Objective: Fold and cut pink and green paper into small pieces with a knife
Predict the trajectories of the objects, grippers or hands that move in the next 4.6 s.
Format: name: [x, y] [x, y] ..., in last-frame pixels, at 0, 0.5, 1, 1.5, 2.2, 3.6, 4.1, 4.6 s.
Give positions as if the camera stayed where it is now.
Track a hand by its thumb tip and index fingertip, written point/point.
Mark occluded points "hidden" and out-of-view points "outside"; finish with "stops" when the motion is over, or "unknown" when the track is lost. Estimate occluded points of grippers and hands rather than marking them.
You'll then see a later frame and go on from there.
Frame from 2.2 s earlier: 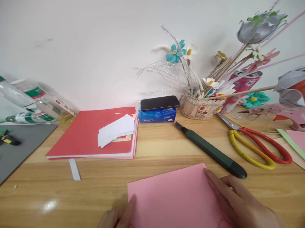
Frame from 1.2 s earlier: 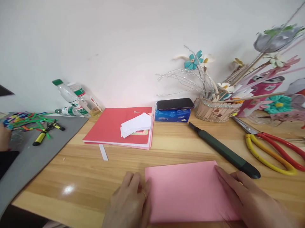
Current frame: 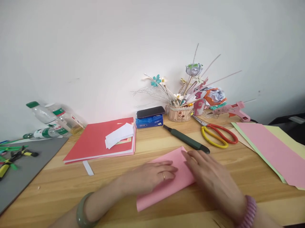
folded pink paper sheet: [167, 177] [169, 177] [170, 179] [170, 169] [168, 164] [168, 166] [164, 179] [172, 202]
left hand: [164, 177]/[176, 178] [173, 194]/[178, 169] [171, 196]/[177, 170] [167, 183]/[177, 168] [154, 208]/[161, 177] [135, 209]/[141, 185] outside/[145, 207] [166, 215]/[170, 221]
right hand: [188, 166]/[179, 155] [162, 227]/[164, 171] outside/[200, 177] outside/[190, 176] [191, 221]/[190, 173] outside/[201, 182] outside/[188, 186] [208, 207]/[195, 205]

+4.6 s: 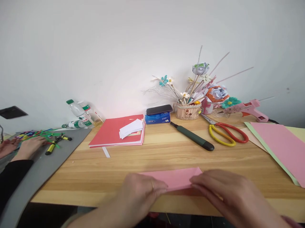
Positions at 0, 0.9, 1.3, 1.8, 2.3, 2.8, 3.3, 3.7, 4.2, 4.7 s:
folded pink paper sheet: [171, 180] [159, 171] [179, 170] [191, 173] [191, 157] [167, 159] [166, 151] [166, 151] [167, 151] [171, 160]
dark green utility knife: [193, 136] [193, 136] [193, 136] [193, 136] [193, 136] [187, 133] [210, 151] [211, 174] [213, 149] [212, 147]
left hand: [164, 188]/[168, 195] [157, 152]/[157, 156] [169, 156]/[173, 158] [163, 154]/[165, 156] [150, 139]/[152, 142] [181, 166]/[179, 146] [173, 149]/[176, 141] [158, 139]/[166, 135] [170, 152]/[168, 138] [176, 161]/[170, 144]
right hand: [200, 185]/[190, 186] [210, 144]/[214, 152] [182, 154]/[181, 156] [193, 153]/[196, 162] [203, 149]/[199, 153] [182, 135]/[182, 128] [208, 156]/[206, 146] [214, 178]/[201, 158] [200, 147]/[197, 136] [176, 178]/[172, 158]

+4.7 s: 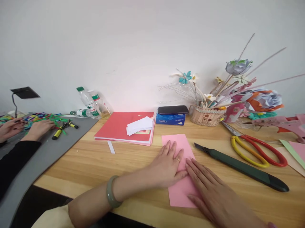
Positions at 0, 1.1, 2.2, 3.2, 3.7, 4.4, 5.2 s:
folded pink paper sheet: [183, 170] [185, 180] [172, 179] [177, 180] [177, 180] [180, 184] [180, 187]
left hand: [190, 173]/[183, 150] [173, 157]/[170, 149] [173, 150]/[170, 149] [158, 148]/[160, 151] [156, 148]/[158, 148] [170, 176]/[166, 153] [200, 182]/[200, 166]
right hand: [189, 194]/[186, 168] [174, 155]/[169, 149] [174, 148]/[176, 157] [183, 150]/[175, 146] [172, 165]/[166, 155] [184, 186]/[184, 157] [192, 200]/[189, 178]

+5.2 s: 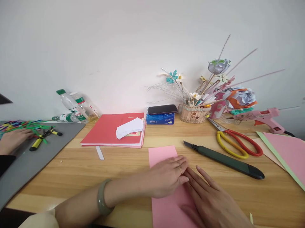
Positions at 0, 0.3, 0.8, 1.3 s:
folded pink paper sheet: [171, 187] [170, 187] [167, 180] [166, 162]
left hand: [189, 180]/[189, 163] [187, 178]/[187, 162] [173, 158]/[170, 140] [169, 145]/[169, 134]
right hand: [182, 200]/[179, 176] [183, 199]/[181, 177] [186, 203]/[179, 175] [217, 211]/[200, 187]

